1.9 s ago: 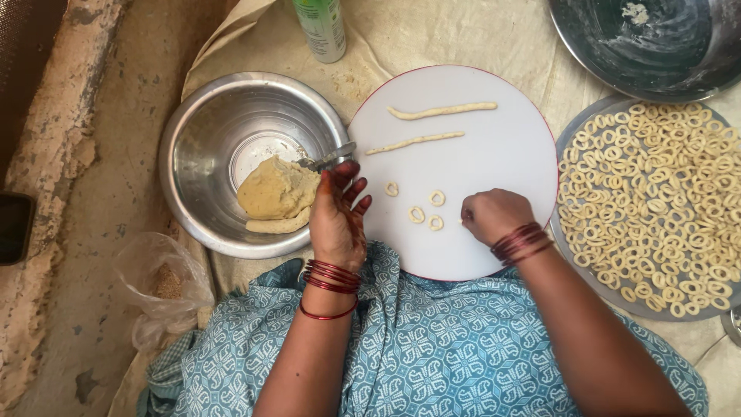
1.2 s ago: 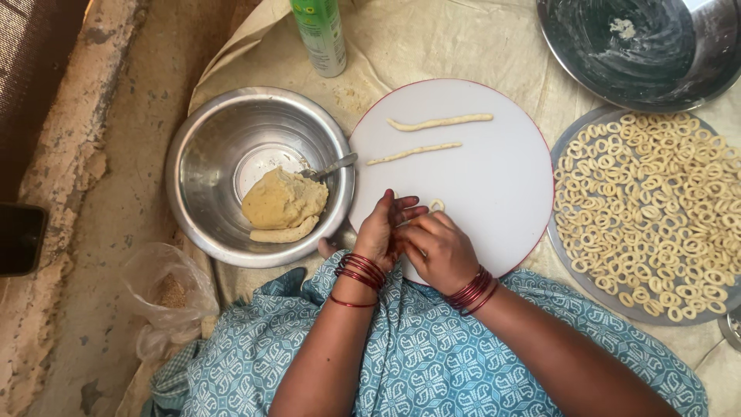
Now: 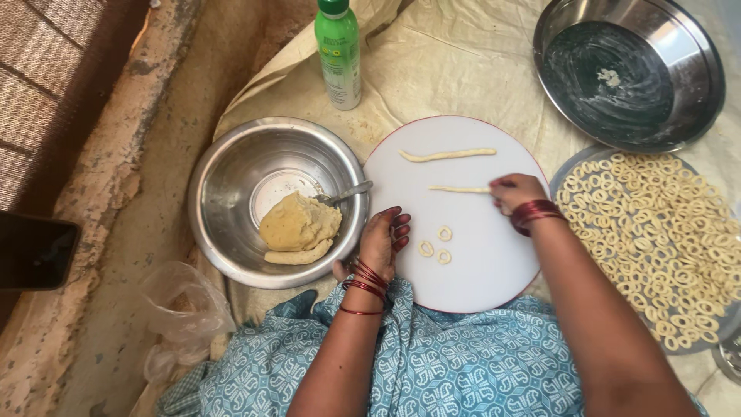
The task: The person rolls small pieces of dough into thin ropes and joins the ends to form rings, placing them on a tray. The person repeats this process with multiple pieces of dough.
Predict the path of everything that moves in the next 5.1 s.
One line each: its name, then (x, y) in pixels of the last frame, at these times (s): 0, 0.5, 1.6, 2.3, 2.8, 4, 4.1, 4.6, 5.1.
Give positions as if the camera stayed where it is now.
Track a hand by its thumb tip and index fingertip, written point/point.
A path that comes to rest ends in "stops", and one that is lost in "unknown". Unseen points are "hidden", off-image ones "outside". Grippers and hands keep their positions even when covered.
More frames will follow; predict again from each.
thin dough rope: (477, 190) (492, 202) (521, 204) (525, 205) (495, 220) (498, 221) (500, 221) (492, 193) (497, 219)
left hand: (391, 209)/(402, 207) (394, 211)/(404, 209) (403, 217)/(412, 216) (409, 218)/(417, 214) (405, 214)/(413, 211) stops
right hand: (475, 177)/(474, 175) (469, 190)/(478, 160) (466, 125)/(520, 92) (465, 125)/(515, 90) (513, 148)/(539, 118) (474, 244)/(499, 202) (485, 252)/(518, 213) (471, 185)/(507, 149) (472, 236)/(490, 200)

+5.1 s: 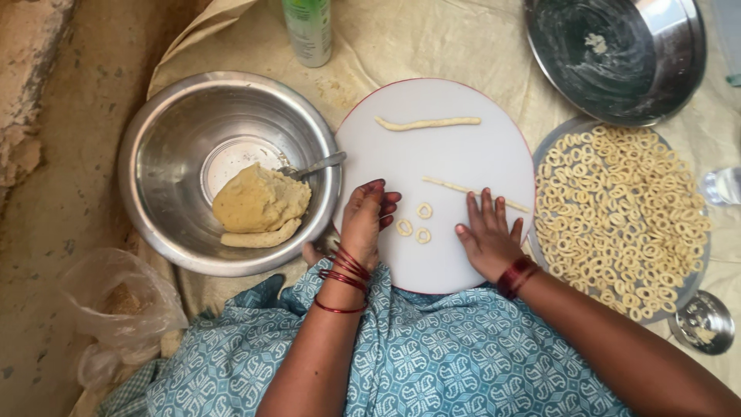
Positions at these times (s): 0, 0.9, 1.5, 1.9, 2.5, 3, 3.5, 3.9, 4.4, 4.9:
thin dough rope: (475, 192) (473, 157) (474, 200) (476, 199) (469, 204) (466, 204) (472, 177) (473, 201) (509, 211) (503, 171)
right hand: (449, 211)/(468, 173) (481, 103)/(523, 72) (530, 189)/(557, 165) (455, 212)/(491, 177) (457, 229)/(481, 194) (508, 187)/(538, 165) (498, 118)/(533, 90) (542, 155)/(551, 136) (598, 143)/(538, 141) (629, 88)/(541, 77)

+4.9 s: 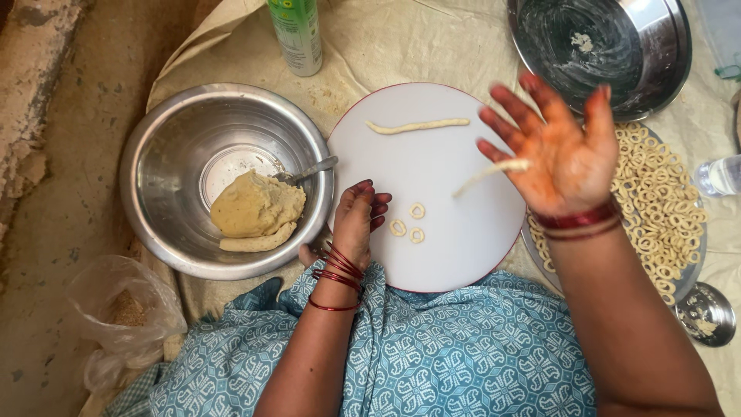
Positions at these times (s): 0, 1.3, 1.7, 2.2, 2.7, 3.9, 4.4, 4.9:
thin dough rope: (492, 169) (449, 183) (450, 182) (443, 161) (436, 146) (470, 194) (461, 171) (481, 207)
right hand: (610, 84)/(524, 77) (529, 132)/(536, 110) (448, 184)/(447, 171) (437, 154)/(438, 148) (436, 140)/(428, 128) (467, 170)/(494, 131) (455, 115)/(494, 87) (492, 199)/(494, 167)

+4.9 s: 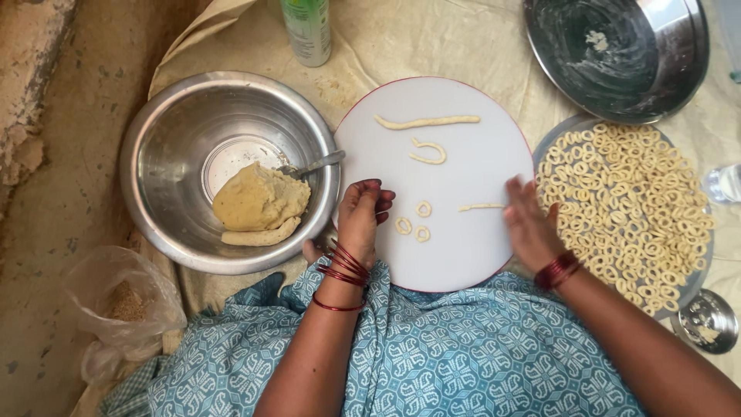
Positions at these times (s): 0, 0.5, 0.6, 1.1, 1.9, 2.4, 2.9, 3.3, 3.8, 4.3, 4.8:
thin dough rope: (486, 206) (502, 206) (506, 208) (475, 206) (502, 213) (498, 212) (485, 215) (490, 214) (480, 223) (474, 204) (474, 219)
right hand: (497, 199)/(501, 165) (457, 230)/(461, 188) (462, 227)/(469, 187) (461, 225)/(476, 182) (435, 231)/(464, 186) (431, 223)/(463, 179) (449, 251)/(474, 211) (431, 224)/(463, 182) (448, 267)/(477, 225) (443, 220)/(479, 186) (449, 254)/(478, 219)

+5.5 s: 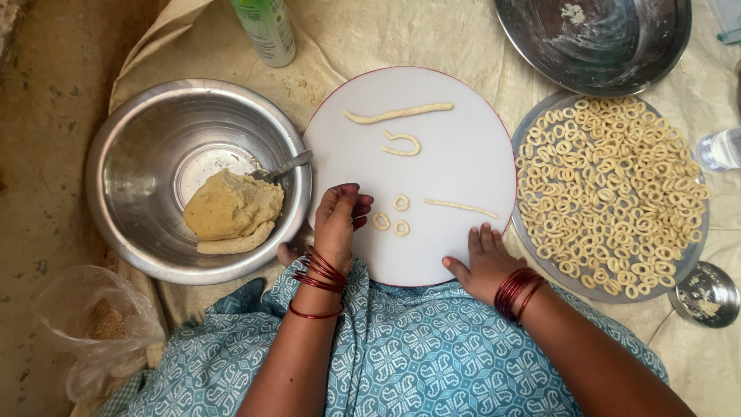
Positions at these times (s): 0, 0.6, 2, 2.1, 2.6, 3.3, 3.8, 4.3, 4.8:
thin dough rope: (462, 206) (458, 186) (451, 207) (447, 207) (421, 234) (400, 230) (414, 222) stops
left hand: (350, 194)/(358, 190) (346, 190)/(355, 186) (404, 242)/(402, 237) (404, 233)/(402, 228) (423, 241)/(426, 228) (385, 206)/(394, 208) (399, 214)/(404, 202) (411, 229)/(414, 212) (403, 222)/(408, 216)
right hand: (440, 254)/(470, 221) (436, 211)/(467, 174) (457, 207)/(460, 200) (452, 212)/(457, 207) (436, 231)/(425, 233) (423, 241)/(413, 227) (426, 226)/(420, 206) (426, 228)/(418, 218) (423, 224)/(426, 190)

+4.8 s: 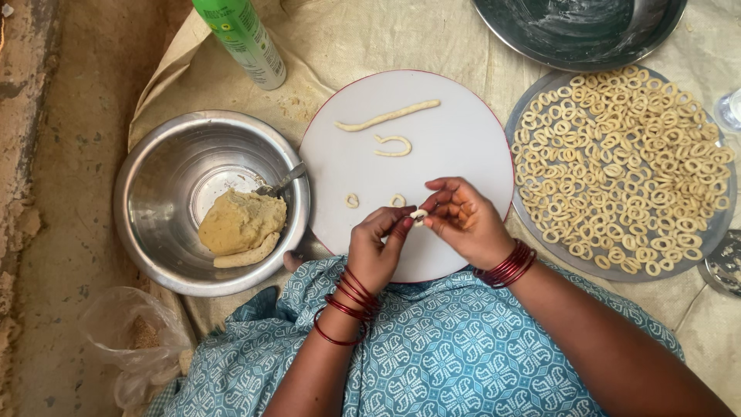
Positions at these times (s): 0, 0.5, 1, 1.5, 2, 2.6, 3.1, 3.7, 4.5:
thin dough rope: (418, 215) (417, 218) (351, 202) (356, 205) (361, 209) stops
short dough strip: hidden hidden (441, 209) (436, 204) (418, 229) (401, 211) (419, 216) (417, 221) (416, 223)
left hand: (408, 221)/(413, 215) (406, 227)/(411, 222) (350, 203)/(348, 210) (369, 211)/(366, 208) (402, 224)/(406, 214) (388, 210)/(392, 198) (410, 225)/(407, 215) (407, 228)/(406, 214) (411, 227)/(409, 225)
right hand: (428, 221)/(427, 187) (428, 220)/(427, 189) (444, 196)/(444, 178) (435, 206)/(441, 200) (422, 218)/(414, 217) (427, 219)/(417, 217) (433, 208)/(426, 205) (432, 210)/(416, 213) (426, 225)/(417, 210)

